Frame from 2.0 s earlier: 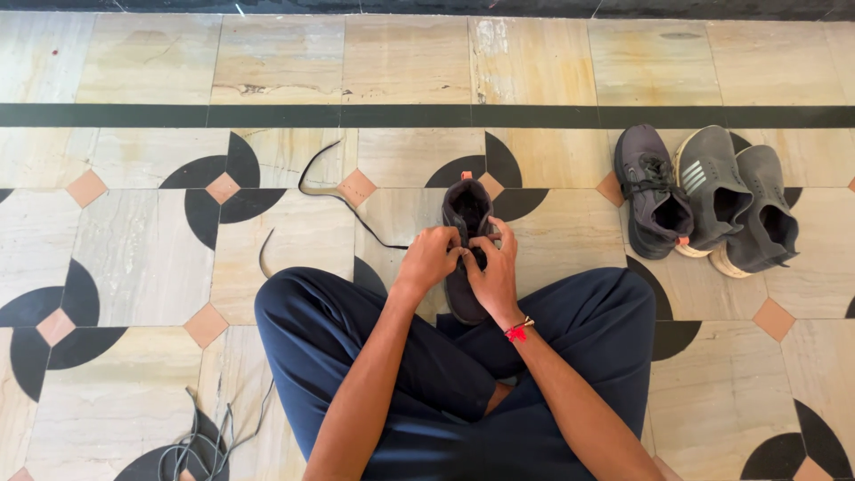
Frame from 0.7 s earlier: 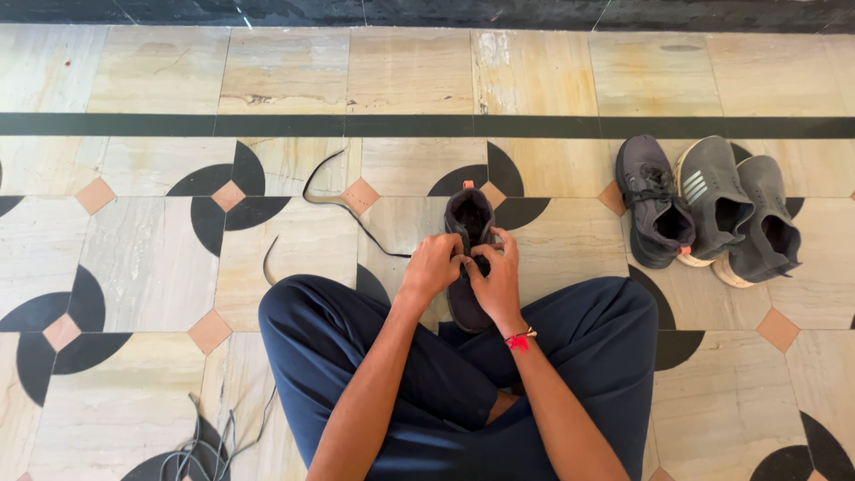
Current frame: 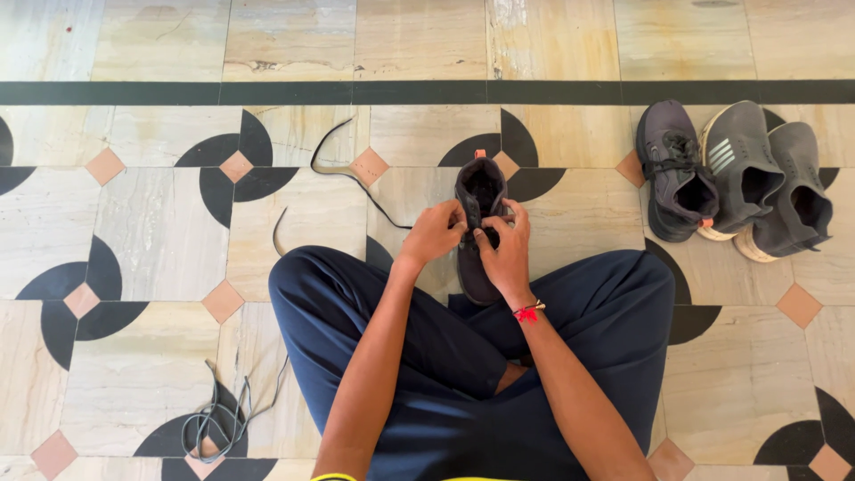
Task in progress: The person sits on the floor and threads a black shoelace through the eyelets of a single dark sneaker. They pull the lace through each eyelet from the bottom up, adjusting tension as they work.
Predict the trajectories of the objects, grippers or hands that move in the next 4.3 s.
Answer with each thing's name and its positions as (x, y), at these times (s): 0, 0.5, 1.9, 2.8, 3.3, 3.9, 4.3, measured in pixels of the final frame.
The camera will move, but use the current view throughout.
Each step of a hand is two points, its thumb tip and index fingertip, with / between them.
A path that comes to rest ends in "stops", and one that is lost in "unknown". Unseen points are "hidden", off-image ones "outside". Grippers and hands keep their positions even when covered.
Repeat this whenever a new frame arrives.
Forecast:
black shoelace: (473, 227) (473, 229) (453, 232) (474, 227) (468, 224) (457, 222) (472, 225)
left hand: (461, 224)/(460, 224) (469, 227)/(462, 228) (419, 177)/(417, 179) (468, 228)/(465, 225) (458, 227)/(458, 223) (442, 215)/(440, 211) (467, 226)/(462, 222)

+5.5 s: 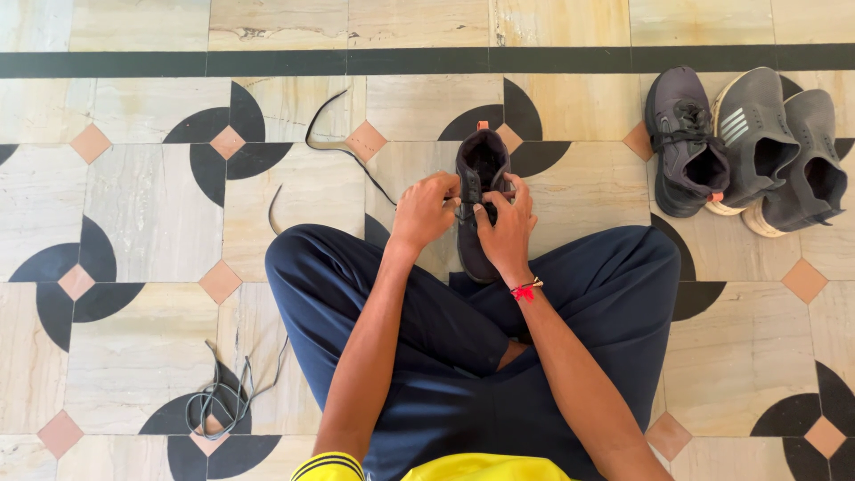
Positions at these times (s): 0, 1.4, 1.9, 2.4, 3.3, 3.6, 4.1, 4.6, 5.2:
left hand: (455, 201)/(450, 196) (468, 211)/(462, 207) (465, 210)/(458, 205) (458, 203)/(453, 203) (474, 202)/(467, 210) (472, 205)/(469, 215) (477, 206)/(469, 206) (473, 212)/(468, 206) (458, 208)/(460, 193)

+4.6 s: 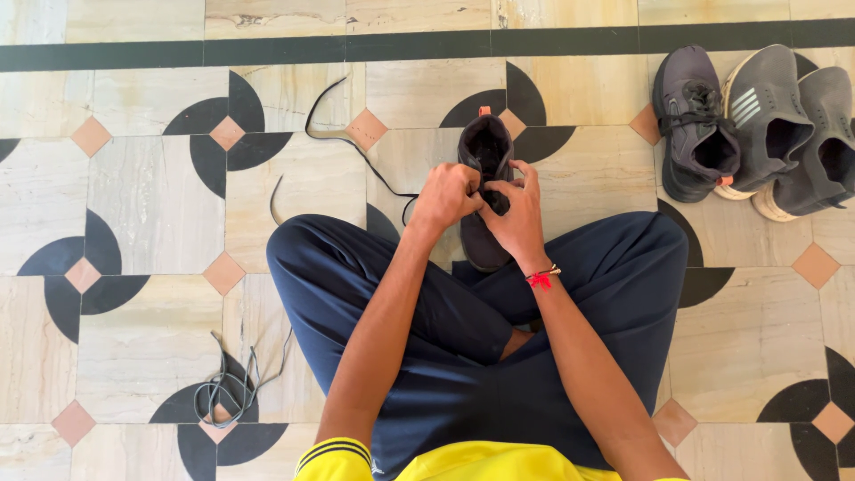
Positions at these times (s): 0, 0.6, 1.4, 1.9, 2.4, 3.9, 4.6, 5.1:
black shoelace: (481, 195) (474, 193) (479, 194) (441, 175) (454, 200) (453, 187) (423, 172) (380, 185)
left hand: (475, 198)/(470, 192) (459, 195)/(461, 179) (474, 186)/(466, 200) (355, 120)/(364, 147) (371, 138)/(364, 131) (429, 178)/(429, 179) (326, 115)/(328, 110) (197, 154)/(204, 142)
right hand: (479, 204)/(486, 185) (478, 204)/(485, 188) (479, 200)/(487, 191) (482, 200)/(486, 191) (500, 207)/(493, 182) (501, 197)/(496, 183) stops

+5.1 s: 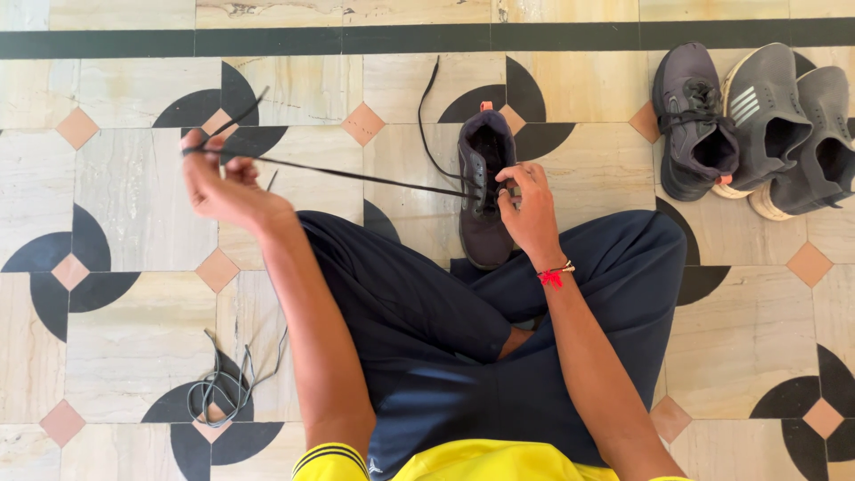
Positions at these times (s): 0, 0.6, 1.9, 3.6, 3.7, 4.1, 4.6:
black shoelace: (381, 180) (446, 197) (433, 200) (498, 194) stops
left hand: (189, 147)/(196, 134) (242, 129)/(256, 121) (375, 177)/(367, 169) (495, 190)/(497, 187) stops
right hand: (503, 192)/(498, 179) (504, 193)/(499, 180) (507, 197)/(501, 181) (522, 193)/(506, 176) stops

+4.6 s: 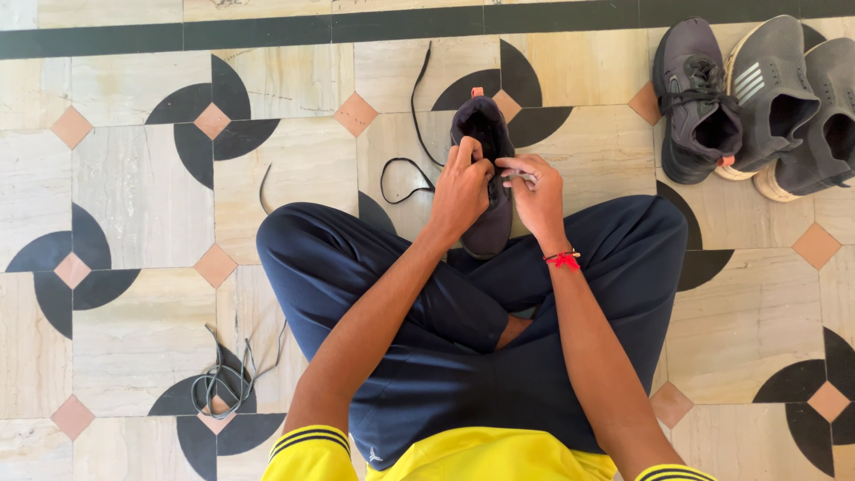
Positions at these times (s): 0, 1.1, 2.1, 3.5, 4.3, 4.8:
black shoelace: (492, 180) (493, 181) (494, 179) (499, 182) (500, 180) (509, 174)
left hand: (487, 175)/(488, 173) (483, 175)/(482, 174) (486, 175)/(486, 169) (498, 194)/(489, 174) stops
right hand: (515, 177)/(499, 162) (515, 178)/(499, 162) (503, 184)/(504, 172) (528, 167)/(527, 165) (506, 176)/(505, 173) (538, 158)/(533, 160)

